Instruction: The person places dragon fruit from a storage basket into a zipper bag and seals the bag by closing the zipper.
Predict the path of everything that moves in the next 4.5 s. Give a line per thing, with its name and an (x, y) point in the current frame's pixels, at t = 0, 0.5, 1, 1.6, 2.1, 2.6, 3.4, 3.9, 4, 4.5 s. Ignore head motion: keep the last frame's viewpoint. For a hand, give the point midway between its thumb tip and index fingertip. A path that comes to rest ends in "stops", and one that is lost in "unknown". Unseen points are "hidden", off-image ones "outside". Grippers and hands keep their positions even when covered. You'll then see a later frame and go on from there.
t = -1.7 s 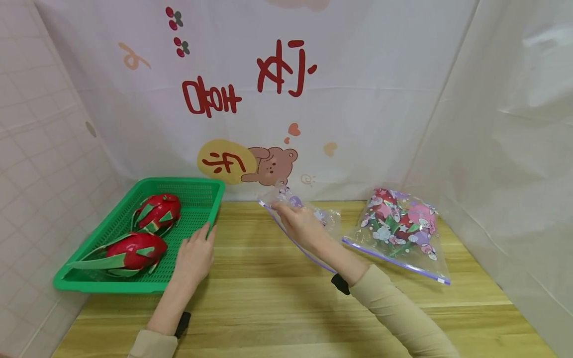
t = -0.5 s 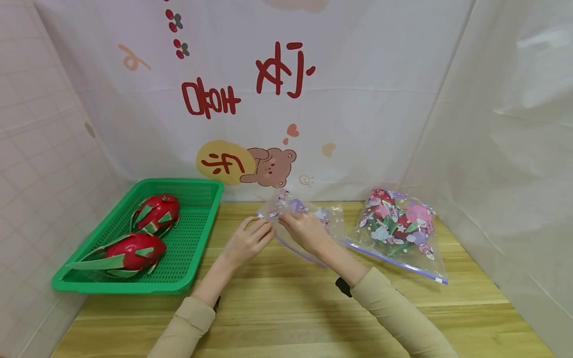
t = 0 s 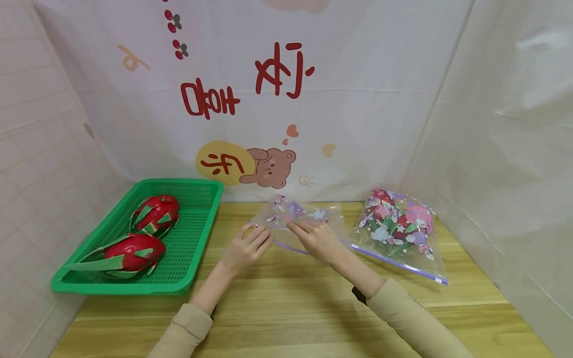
left hand: (270, 238) (279, 246) (277, 251) (274, 250) (274, 253) (269, 251) (273, 256) (270, 251) (270, 251) (267, 254)
right hand: (293, 228) (292, 225) (299, 230) (305, 222) (307, 218) (309, 209) (305, 214) (300, 220) stops

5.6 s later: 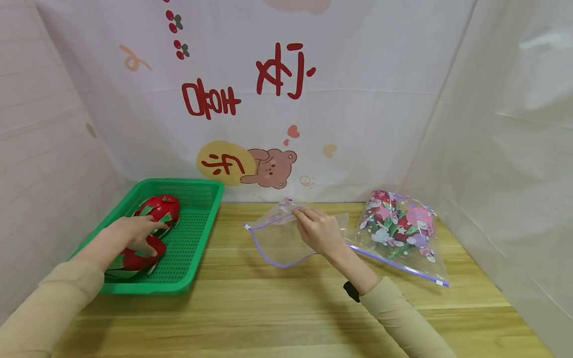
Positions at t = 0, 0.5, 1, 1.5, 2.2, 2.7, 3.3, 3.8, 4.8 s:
clear printed zipper bag with purple seal: (289, 233) (291, 233) (291, 234) (292, 232) (291, 232) (292, 232) (299, 230) (298, 225) (301, 222)
red dragon fruit with green leaves: (135, 255) (138, 254) (141, 251) (158, 233) (199, 229) (247, 233) (272, 235) (281, 239) (281, 248)
left hand: (157, 244) (145, 256) (148, 256) (164, 240) (208, 239) (257, 243) (282, 247) (289, 248) (293, 258)

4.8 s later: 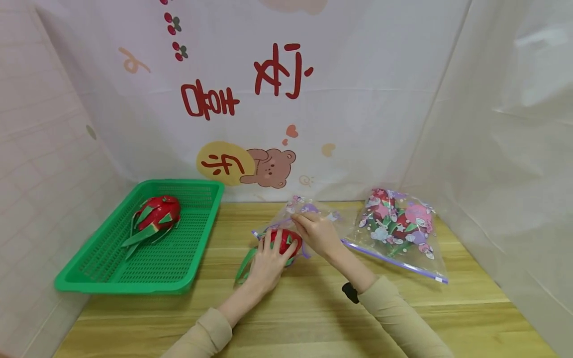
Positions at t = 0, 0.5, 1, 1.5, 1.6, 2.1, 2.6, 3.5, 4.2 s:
left hand: (293, 257) (289, 265) (294, 257) (296, 257) (296, 254) (297, 249) (297, 251) (297, 244) (290, 249)
right hand: (294, 221) (295, 220) (293, 223) (297, 221) (296, 221) (297, 224) (290, 222) (301, 234) (306, 228)

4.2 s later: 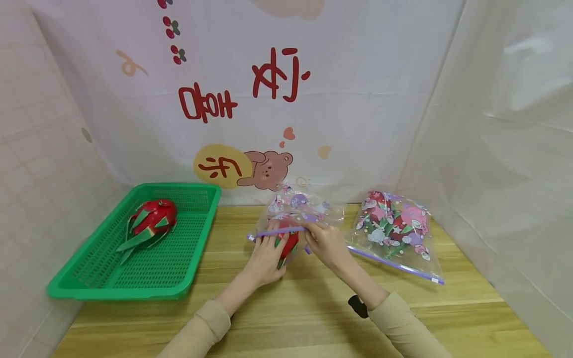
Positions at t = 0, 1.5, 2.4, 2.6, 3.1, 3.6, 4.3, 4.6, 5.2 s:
clear printed zipper bag with purple seal: (299, 216) (298, 214) (298, 213) (298, 214) (297, 212) (297, 212) (288, 220) stops
red dragon fruit with green leaves: (282, 239) (281, 230) (283, 226) (283, 227) (283, 224) (284, 221) (279, 220) stops
left hand: (288, 251) (288, 239) (294, 237) (294, 237) (293, 236) (295, 230) (294, 237) (293, 235) (294, 231)
right hand: (305, 230) (299, 220) (303, 218) (305, 217) (300, 215) (302, 214) (303, 210) (304, 218) (303, 215)

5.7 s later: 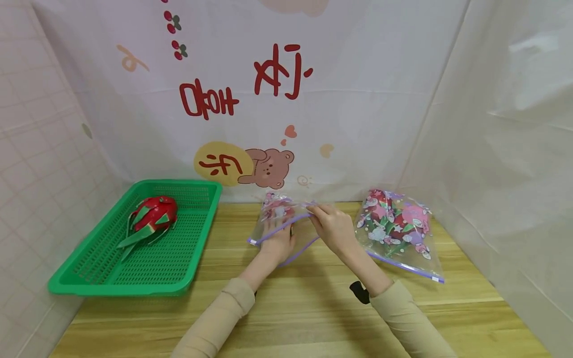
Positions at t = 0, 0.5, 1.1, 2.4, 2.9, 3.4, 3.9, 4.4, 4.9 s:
left hand: (294, 228) (291, 236) (293, 229) (289, 223) (287, 224) (285, 226) (288, 222) (289, 229) (298, 246)
right hand: (309, 213) (310, 215) (307, 209) (295, 202) (312, 212) (317, 210) (308, 206) stops

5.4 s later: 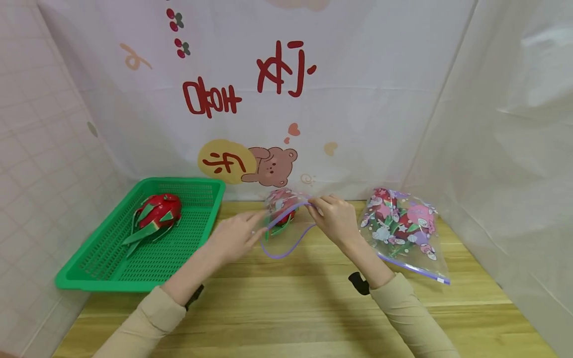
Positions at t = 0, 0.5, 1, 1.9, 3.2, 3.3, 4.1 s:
red dragon fruit with green leaves: (159, 213) (159, 213) (161, 211) (163, 214) (181, 187) (183, 187) (223, 207)
left hand: (267, 223) (193, 200) (166, 207) (166, 212) (182, 196) (183, 197) (223, 225)
right hand: (309, 205) (311, 207) (315, 217) (321, 221) (321, 218) stops

